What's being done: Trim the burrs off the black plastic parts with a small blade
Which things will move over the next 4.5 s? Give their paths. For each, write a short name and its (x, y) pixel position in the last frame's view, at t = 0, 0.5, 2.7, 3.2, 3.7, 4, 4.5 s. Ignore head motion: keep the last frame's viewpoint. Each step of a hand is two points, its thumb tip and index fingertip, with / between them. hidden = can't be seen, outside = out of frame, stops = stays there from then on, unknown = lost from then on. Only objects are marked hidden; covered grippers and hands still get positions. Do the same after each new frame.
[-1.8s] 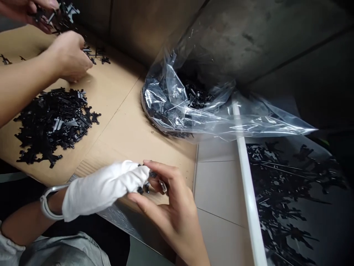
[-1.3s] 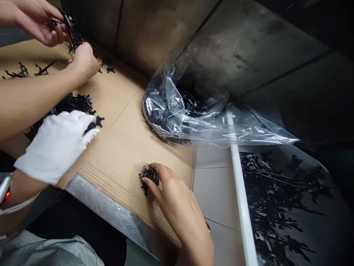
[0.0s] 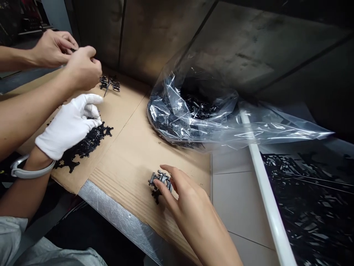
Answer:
small metal blade: hidden hidden (142, 194) (151, 193) (159, 192) (167, 193) (163, 189)
black plastic part: hidden hidden (133, 177) (135, 180) (139, 175) (139, 174) (140, 171)
left hand: (97, 120)/(103, 103) (93, 118)/(95, 97) unknown
right hand: (156, 179)/(156, 170) (154, 177)/(151, 173) (138, 197)/(133, 184) (143, 187)/(138, 179) (134, 190)/(141, 174) (145, 181)/(143, 184) (163, 177)/(148, 156)

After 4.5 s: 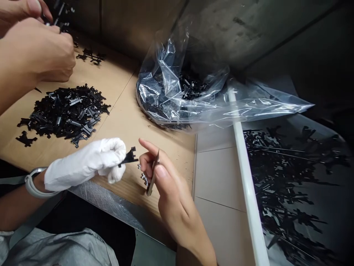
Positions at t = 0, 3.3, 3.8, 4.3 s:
small metal blade: (153, 174) (137, 167) (134, 168) (154, 172)
black plastic part: (128, 157) hidden hidden (130, 167)
right hand: (153, 161)/(137, 141) (122, 174)/(131, 175) (120, 174)/(128, 180) (140, 155)/(159, 153)

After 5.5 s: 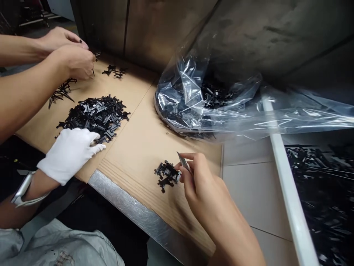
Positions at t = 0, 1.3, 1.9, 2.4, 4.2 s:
small metal blade: (185, 163) (168, 186) (151, 173) (149, 170) (147, 163)
left hand: (101, 142)/(100, 144) (150, 144)/(150, 161) (146, 148)/(150, 160) (142, 149)/(156, 154) unknown
right hand: (179, 165)/(175, 161) (168, 191)/(147, 175) (152, 179)/(145, 160) (149, 175)/(141, 156) (151, 170)/(146, 164)

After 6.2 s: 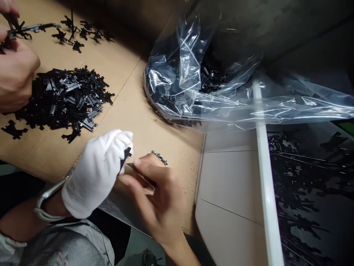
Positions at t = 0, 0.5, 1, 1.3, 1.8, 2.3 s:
small metal blade: (139, 173) (132, 169) (136, 178) (132, 179) (126, 175) (124, 166)
black plastic part: hidden (110, 157) (113, 160) (116, 163) (116, 164) (113, 161)
right hand: (124, 174)/(129, 172) (129, 179)/(127, 165) (114, 182)/(121, 170) (113, 181)/(116, 172) (120, 176)/(114, 177) (137, 179)/(120, 170)

